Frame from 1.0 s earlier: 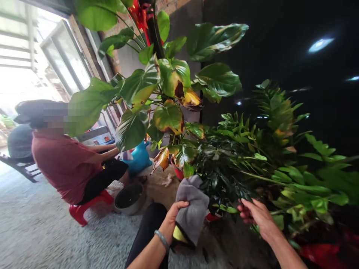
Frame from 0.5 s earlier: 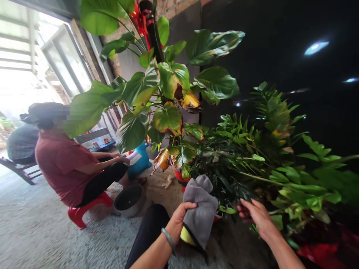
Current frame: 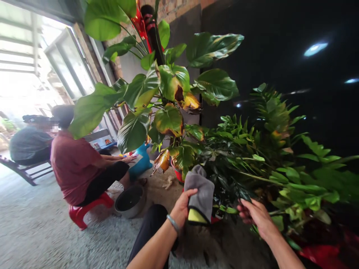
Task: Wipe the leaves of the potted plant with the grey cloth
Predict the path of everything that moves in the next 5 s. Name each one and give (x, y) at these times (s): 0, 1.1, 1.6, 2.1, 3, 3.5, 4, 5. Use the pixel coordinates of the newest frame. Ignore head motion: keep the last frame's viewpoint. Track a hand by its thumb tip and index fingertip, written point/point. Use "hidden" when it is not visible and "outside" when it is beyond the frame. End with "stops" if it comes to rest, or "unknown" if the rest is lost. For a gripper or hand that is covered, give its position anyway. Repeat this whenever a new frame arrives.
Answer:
grey and yellow cloth: (200, 194) (202, 195) (197, 183) (197, 181) (220, 208) (224, 216) (227, 210) (226, 207)
left hand: (197, 191)/(201, 191) (195, 198)/(197, 190) (195, 192)/(197, 187) (193, 188)/(194, 181) (208, 203)/(214, 195) (214, 207)/(223, 198) (220, 203)/(225, 192) (224, 203)/(225, 194)

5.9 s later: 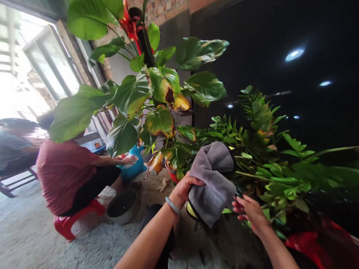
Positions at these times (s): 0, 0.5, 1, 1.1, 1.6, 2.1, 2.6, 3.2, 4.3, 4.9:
grey and yellow cloth: (212, 183) (207, 186) (204, 188) (203, 179) (207, 178) (215, 175) (219, 199) (196, 182) (181, 177) (186, 164)
left hand: (203, 185)/(205, 176) (198, 187)/(199, 178) (194, 188)/(196, 179) (194, 180)/(196, 172) (198, 180)/(199, 172) (206, 177)/(206, 169) (210, 202)/(209, 192) (189, 186)/(190, 179) (176, 172)/(177, 167) (183, 164)/(181, 160)

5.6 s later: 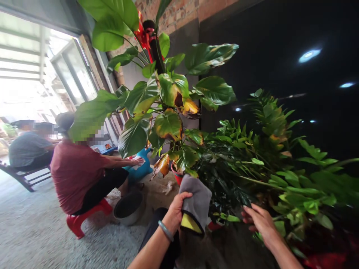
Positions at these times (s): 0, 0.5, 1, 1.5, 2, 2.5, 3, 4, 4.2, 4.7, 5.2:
grey and yellow cloth: (196, 203) (193, 199) (201, 182) (209, 176) (216, 177) (221, 188) (230, 202) (212, 225) (209, 192) (190, 175) (195, 190)
left hand: (192, 197)/(194, 196) (188, 197)/(191, 193) (193, 183)/(194, 178) (201, 178)/(202, 172) (206, 177)/(210, 169) (210, 187)/(215, 178) (219, 195)/(224, 188) (210, 218)/(209, 211) (203, 196)/(205, 189) (187, 181)/(186, 173) (187, 190)/(189, 183)

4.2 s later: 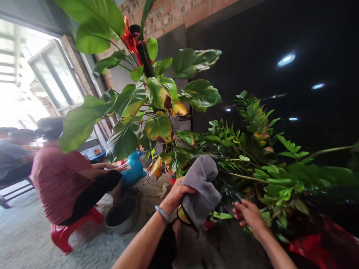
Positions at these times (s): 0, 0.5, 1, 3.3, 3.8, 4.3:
grey and yellow cloth: (201, 191) (182, 175) (187, 190) (194, 218) (208, 194) (223, 204)
left hand: (195, 195)/(196, 188) (179, 181)/(178, 174) (179, 190)/(181, 183) (186, 214)/(188, 206) (199, 194)/(200, 187) (217, 202)/(216, 193)

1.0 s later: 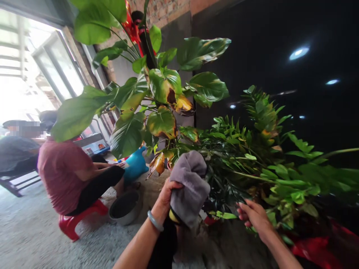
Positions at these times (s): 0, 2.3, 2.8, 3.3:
grey and yellow cloth: (190, 188) (196, 215) (211, 192) (228, 203)
left hand: (182, 187)/(184, 180) (188, 212)/(190, 203) (202, 191)/(203, 185) (221, 202)/(220, 192)

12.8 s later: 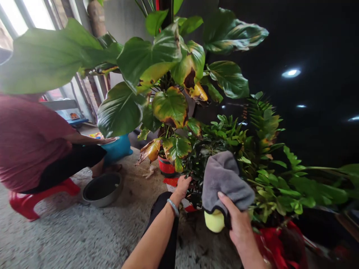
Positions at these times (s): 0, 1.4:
grey and yellow cloth: (225, 188) (240, 216)
left hand: (196, 176)/(194, 178) (197, 184)/(195, 186)
right hand: (216, 197)/(219, 191) (231, 236)/(234, 218)

